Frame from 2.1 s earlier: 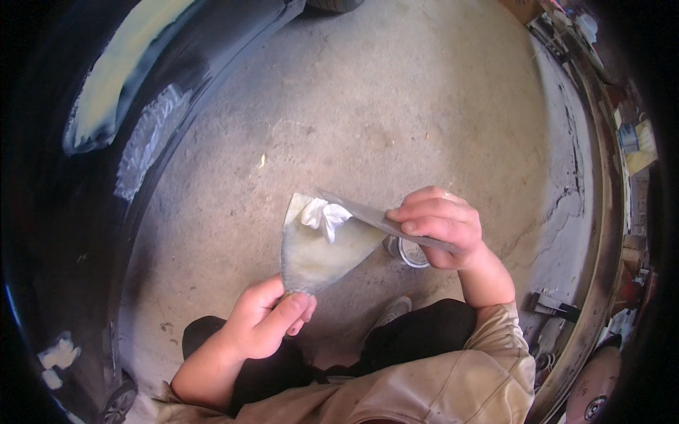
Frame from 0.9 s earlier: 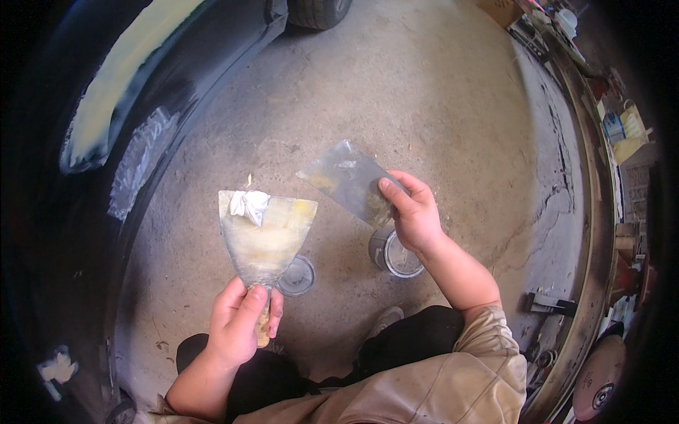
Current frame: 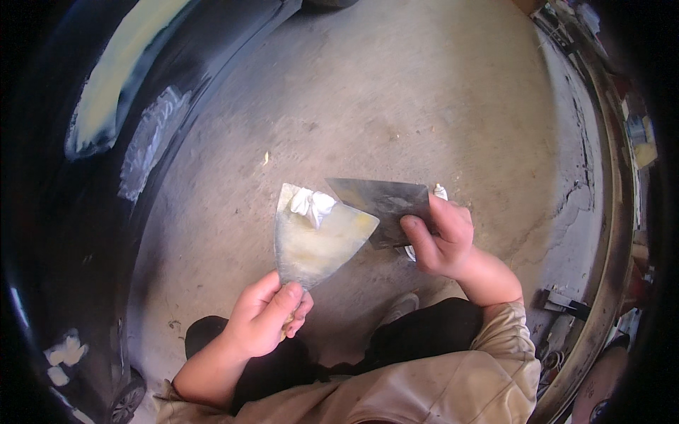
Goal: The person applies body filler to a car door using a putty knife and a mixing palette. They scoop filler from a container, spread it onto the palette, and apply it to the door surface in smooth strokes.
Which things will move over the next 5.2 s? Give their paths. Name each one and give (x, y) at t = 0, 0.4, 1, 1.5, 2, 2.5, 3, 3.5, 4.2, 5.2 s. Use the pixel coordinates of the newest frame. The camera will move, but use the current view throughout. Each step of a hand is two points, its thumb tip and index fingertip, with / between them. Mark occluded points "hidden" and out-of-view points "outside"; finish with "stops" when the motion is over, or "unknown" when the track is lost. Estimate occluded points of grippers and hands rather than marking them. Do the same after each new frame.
wide putty knife with wooden handle: (313, 242) (307, 251) (274, 241) (307, 251) (265, 238) (343, 286) (343, 295) (311, 254) (291, 256) (282, 248)
rectangular metal scraper: (384, 208) (368, 225) (376, 222) (383, 220) (357, 225) (419, 273) (408, 233) (393, 186) hidden (381, 206)
left hand: (294, 286)/(309, 291) (287, 287)/(292, 304) (258, 287)/(277, 286) (287, 294)/(302, 292) (251, 286)/(276, 279) (313, 323)/(332, 321) (314, 326)/(324, 338) (292, 298)/(309, 298) (273, 301)/(297, 296) (268, 294)/(289, 289)
right hand: (402, 222)/(403, 194) (393, 237)/(384, 218) (362, 284)/(340, 272) (390, 242)/(387, 214) (382, 228)/(370, 216) (364, 265)/(355, 292) (359, 258)/(360, 282) (408, 215)/(406, 177) (393, 269)/(368, 260) (393, 209)/(391, 191)

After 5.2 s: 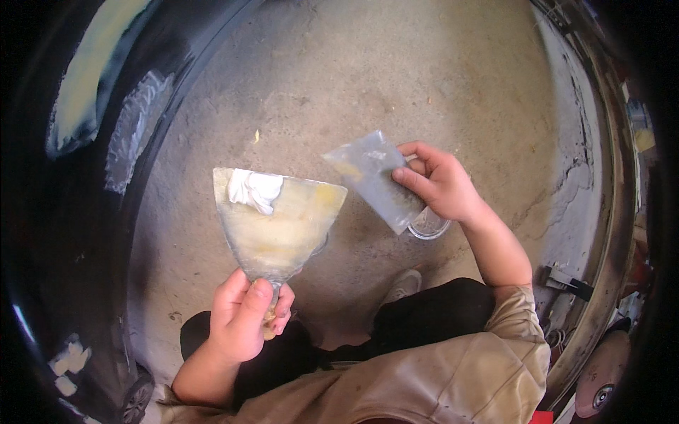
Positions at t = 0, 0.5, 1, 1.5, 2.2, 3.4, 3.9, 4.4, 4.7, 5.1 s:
wide putty knife with wooden handle: (274, 228) (203, 246) (228, 244) (236, 238) (242, 237) (233, 235) (233, 233) (234, 230) (235, 231) (230, 238)
rectangular metal scraper: (380, 178) (438, 198) (417, 211) hidden hidden hidden hidden hidden hidden (407, 264)
open metal filler can: (426, 220) (426, 220) (426, 220) (426, 220) (426, 220) (431, 219) (429, 227) (427, 230) (422, 247) (420, 248)
left hand: (261, 280)/(284, 273) (203, 287)/(220, 272) (234, 294)/(251, 281) (236, 276)/(256, 267) (247, 276)/(262, 302) (229, 282)/(255, 276) (228, 274)/(253, 295) (230, 276)/(259, 284) (231, 280)/(261, 274) (228, 288)/(259, 280)
right hand: (393, 181)/(390, 162) (450, 200)/(447, 191) (428, 220)/(422, 218) (420, 221)/(418, 220) (420, 228)/(417, 224) (422, 229)/(415, 226) (424, 232)/(417, 231) (420, 241)/(418, 241) (416, 256)/(412, 254) (418, 266)/(409, 261)

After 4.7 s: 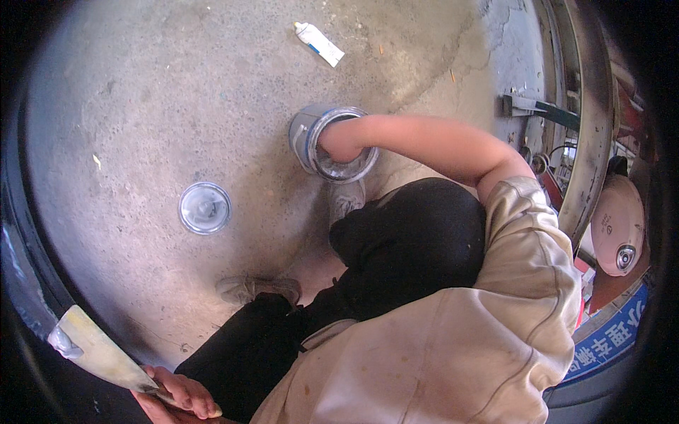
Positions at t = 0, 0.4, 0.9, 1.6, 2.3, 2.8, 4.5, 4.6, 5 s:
wide putty knife with wooden handle: (99, 355) (104, 361) (108, 362) (109, 349) (118, 349) (66, 302) (88, 408) (87, 403) (81, 374)
rectangular metal scraper: hidden (332, 165) hidden hidden hidden (219, 265) hidden hidden hidden
open metal filler can: (334, 142) (334, 142) (336, 154) stops
left hand: (135, 398)/(149, 362) (142, 401)/(155, 366) (146, 405)/(157, 363) (145, 396)/(158, 356) (149, 394)/(160, 356) (108, 354)/(126, 347) outside/(151, 419) outside/(149, 416) (127, 415)/(145, 398)
right hand: (336, 153)/(332, 151) (346, 162)/(332, 160) (348, 172)/(344, 171) (348, 166)/(341, 166) (361, 157)/(349, 154) (603, 239)/(520, 355) unknown

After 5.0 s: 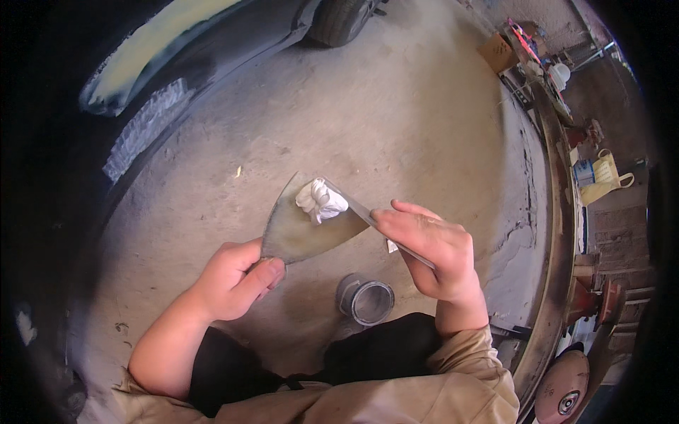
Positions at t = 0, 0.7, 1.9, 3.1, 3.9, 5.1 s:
wide putty knife with wooden handle: (302, 226) (277, 189) (288, 197) (288, 202) (279, 194) (262, 174)
rectangular metal scraper: (371, 220) (385, 160) (424, 176) (364, 147) (339, 225) (359, 168)
left hand: (278, 263)/(274, 277) (262, 231)/(274, 231) (266, 237)/(284, 239) (263, 239)/(282, 242) (252, 224)/(272, 232) (235, 210)/(271, 216)
right hand: (402, 241)/(381, 229) (386, 186)/(400, 169) (445, 173)/(412, 188) (370, 174)/(365, 166) (371, 227)/(359, 216) (367, 203)/(379, 180)

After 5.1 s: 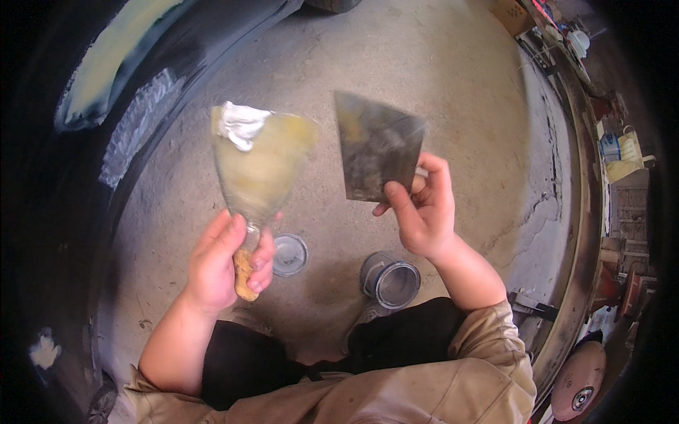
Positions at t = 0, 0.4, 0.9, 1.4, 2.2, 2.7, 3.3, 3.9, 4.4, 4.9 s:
wide putty knife with wooden handle: (258, 167) (321, 224) (310, 223) (304, 210) (240, 173) (244, 213) (354, 244) (359, 256) stops
rectangular metal scraper: (378, 146) (414, 170) (381, 177) (402, 142) (359, 161) (428, 269) (382, 282) (374, 284) stops
left hand: (229, 215)/(274, 214) (282, 270)/(308, 268) (273, 267)/(301, 268) (269, 255)/(296, 254) (217, 231)/(257, 230) (253, 268)/(247, 257) (362, 275)/(358, 256) (368, 287)/(360, 280) stops
right hand: (388, 189)/(402, 160) (403, 168)/(405, 194) (388, 152)/(369, 173) (418, 159)/(420, 153) (383, 177)/(381, 158) (439, 273)/(434, 262) (390, 298)/(388, 297) (376, 299)/(377, 298) (377, 297)/(375, 296) (378, 302)/(376, 300)

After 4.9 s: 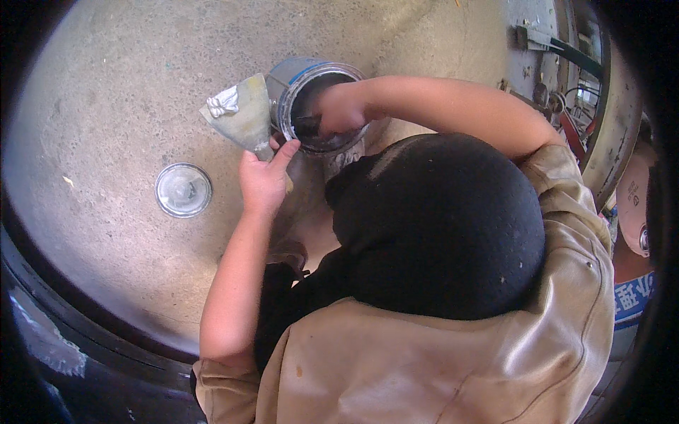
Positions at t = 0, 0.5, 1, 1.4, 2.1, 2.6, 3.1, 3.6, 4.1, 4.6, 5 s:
wide putty knife with wooden handle: (242, 117) (243, 115) (171, 115) hidden hidden hidden hidden outside hidden hidden hidden
rectangular metal scraper: (308, 125) (318, 113) (371, 92) hidden hidden hidden hidden hidden hidden hidden hidden
left hand: (295, 141)/(277, 144) (293, 141)/(279, 145) (208, 133)/(216, 127) unknown
right hand: (330, 140)/(328, 132) (335, 125)/(342, 120) (388, 101)/(383, 92) unknown

